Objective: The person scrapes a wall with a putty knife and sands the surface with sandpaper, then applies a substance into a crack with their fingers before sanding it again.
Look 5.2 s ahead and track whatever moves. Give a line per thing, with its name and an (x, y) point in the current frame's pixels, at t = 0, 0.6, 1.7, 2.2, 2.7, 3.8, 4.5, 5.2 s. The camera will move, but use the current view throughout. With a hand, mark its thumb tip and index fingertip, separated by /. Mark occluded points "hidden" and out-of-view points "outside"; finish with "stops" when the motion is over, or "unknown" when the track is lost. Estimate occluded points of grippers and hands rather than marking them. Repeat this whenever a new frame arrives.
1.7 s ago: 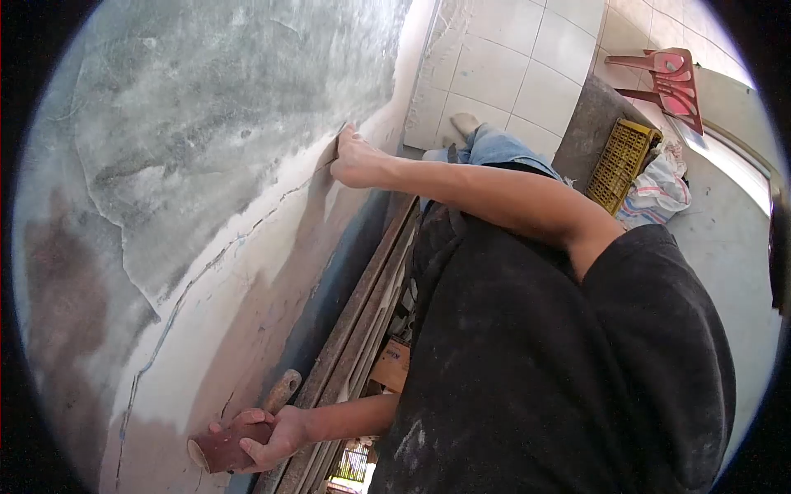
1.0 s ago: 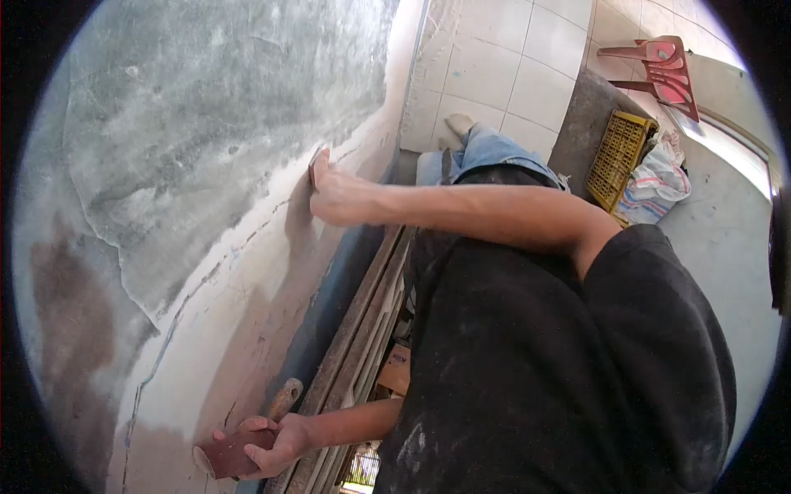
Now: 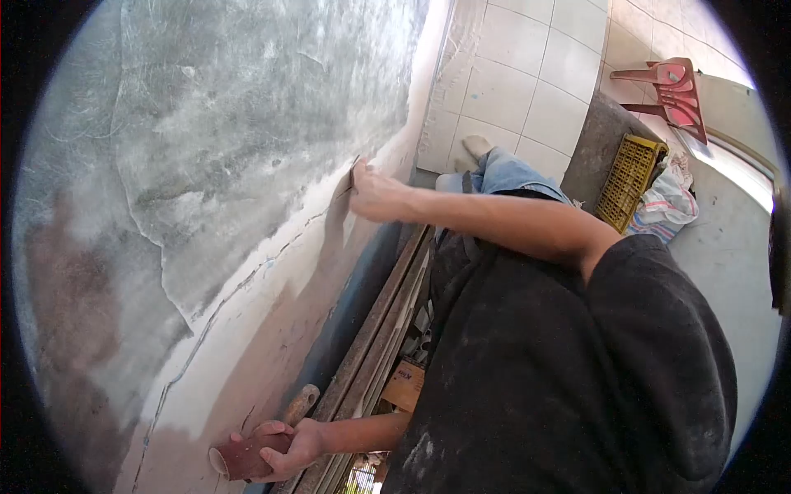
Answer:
small folded piece of sandpaper: (355, 170) (352, 175) (358, 172) hidden hidden (347, 167) (303, 191) (320, 205)
left hand: (258, 447)/(224, 453) (257, 449)/(229, 447) (257, 442)/(239, 444) unknown
right hand: (359, 193)/(368, 157) (357, 205)/(368, 165) (365, 197)/(367, 177) unknown

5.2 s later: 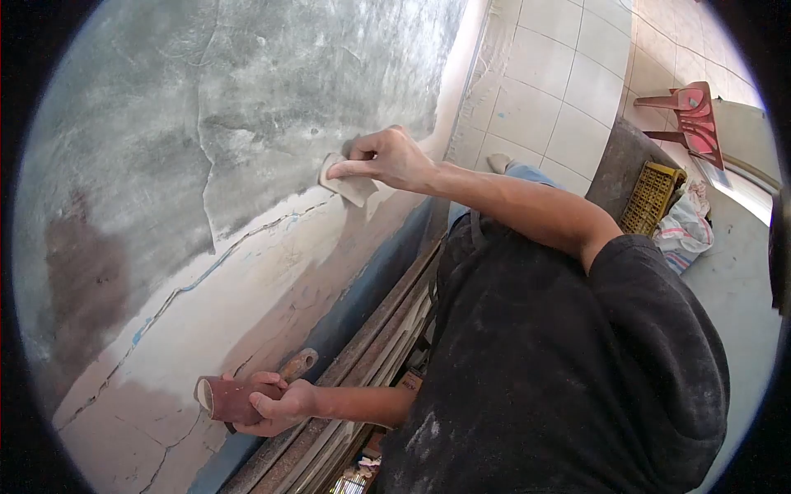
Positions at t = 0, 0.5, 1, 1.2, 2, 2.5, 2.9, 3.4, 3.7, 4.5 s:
small folded piece of sandpaper: (346, 180) (361, 167) (352, 181) (362, 170) (337, 181) (358, 167) (344, 177) (361, 168) (363, 164) (347, 174)
right hand: (337, 176)/(366, 172) (350, 168)/(383, 161) (343, 176)/(373, 167) (352, 168)/(381, 160) (342, 170)/(370, 166) (351, 164)/(381, 158) (345, 173)/(376, 161) (351, 166)/(381, 160) (356, 161)/(383, 156) (350, 173)/(390, 162)

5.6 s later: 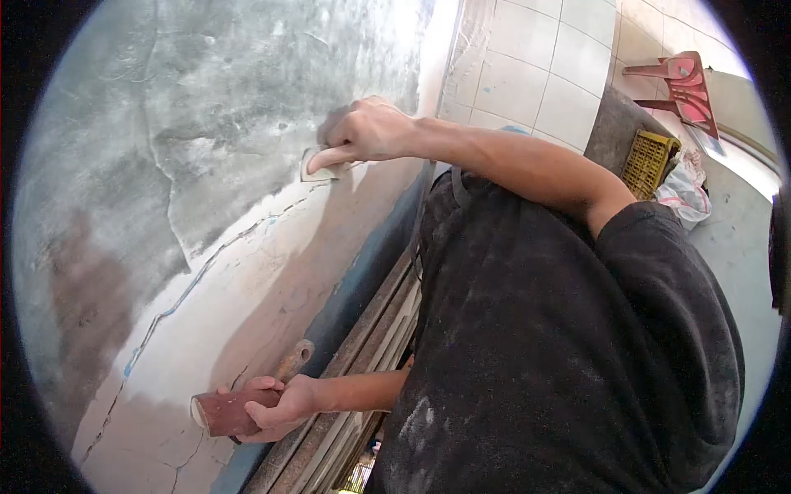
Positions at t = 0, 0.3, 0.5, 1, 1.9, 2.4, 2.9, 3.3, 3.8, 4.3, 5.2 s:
small folded piece of sandpaper: (319, 165) (339, 155) (339, 156) (329, 159) (280, 261) (235, 310) (221, 303) (247, 282) (224, 288) (231, 265) (302, 107)
red sandpaper roll with wooden-handled putty knife: (240, 411) (241, 411) (241, 412) (242, 400) (251, 419) (254, 416) (253, 423) stops
left hand: (243, 402)/(223, 408) (243, 402)/(222, 409) (244, 403)/(218, 409) (245, 390)/(210, 397) (256, 415)/(233, 418) (258, 416)/(254, 413) (263, 423)/(248, 418) (257, 425)/(240, 420) (256, 419)/(240, 422) stops
right hand: (324, 169)/(364, 146) (331, 164)/(365, 152) (334, 162)/(368, 154) (328, 166)/(354, 166) (291, 258)/(275, 258) (262, 304)/(229, 320) (243, 296)/(200, 319) (277, 295)/(237, 303) (266, 284)/(227, 297) (255, 273)/(226, 274) (322, 141)/(294, 100)

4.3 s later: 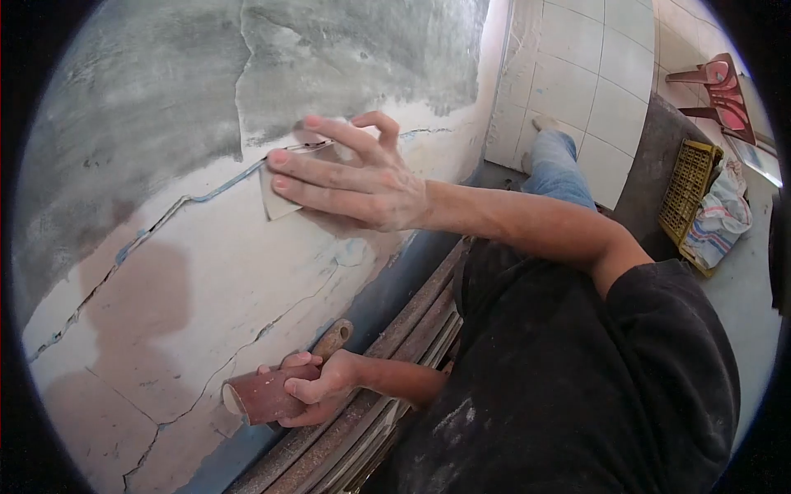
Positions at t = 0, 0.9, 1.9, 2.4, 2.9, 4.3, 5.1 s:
small folded piece of sandpaper: (289, 185) (405, 9) (371, 56) (349, 91) (299, 214) (338, 160) (385, 140)
red sandpaper roll with wooden-handled putty knife: (271, 393) (272, 391) (268, 396) (275, 414) (274, 411) (269, 407) (266, 408)
left hand: (282, 382)/(261, 390) (279, 383)/(266, 388) (280, 400)/(276, 393) (285, 413)/(264, 407) (279, 398)/(257, 408) (275, 397)/(255, 396) (273, 398)/(259, 399)
right hand: (313, 205)/(283, 188) (422, 40)/(396, 5) unknown

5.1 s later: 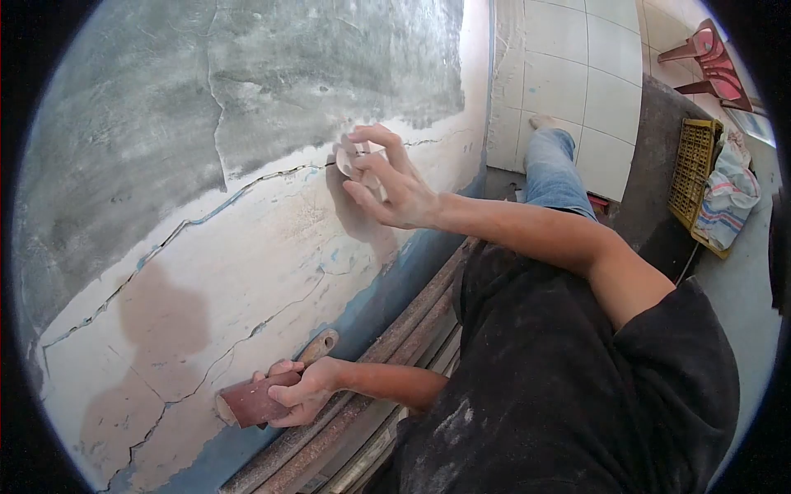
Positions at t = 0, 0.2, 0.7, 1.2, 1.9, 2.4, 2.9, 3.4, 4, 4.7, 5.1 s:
small folded piece of sandpaper: (350, 159) (361, 170) (335, 178) (331, 170) (335, 169) (334, 167) (320, 165) (351, 157) (321, 172) (329, 169) (318, 168)
right hand: (352, 187)/(359, 173) (364, 196)/(370, 179) (345, 200)/(346, 176) (333, 180)/(339, 178) (315, 185)/(347, 187) (314, 183)/(341, 177) (308, 186)/(343, 182) (334, 167)/(360, 174) (312, 183)/(345, 177) (317, 182)/(363, 172) (314, 181)/(355, 166)

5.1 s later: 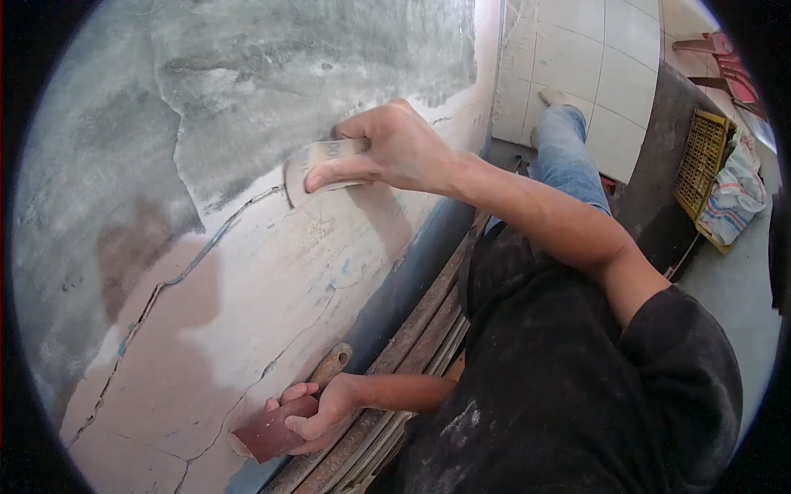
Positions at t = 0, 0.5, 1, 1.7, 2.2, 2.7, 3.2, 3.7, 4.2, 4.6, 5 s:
small folded piece of sandpaper: (321, 169) (343, 182) (370, 194) (358, 221) (360, 220) (279, 239) (288, 215) (324, 194) (264, 222) (299, 206) (322, 199)
right hand: (319, 189)/(368, 162) (338, 199)/(372, 184) (360, 207)/(386, 192) (352, 234)/(380, 211) (348, 236)/(384, 215) (289, 254)/(335, 227) (290, 236)/(331, 200) (303, 222)/(350, 194) (283, 241)/(331, 206) (296, 229)/(353, 202) (310, 223)/(351, 199)

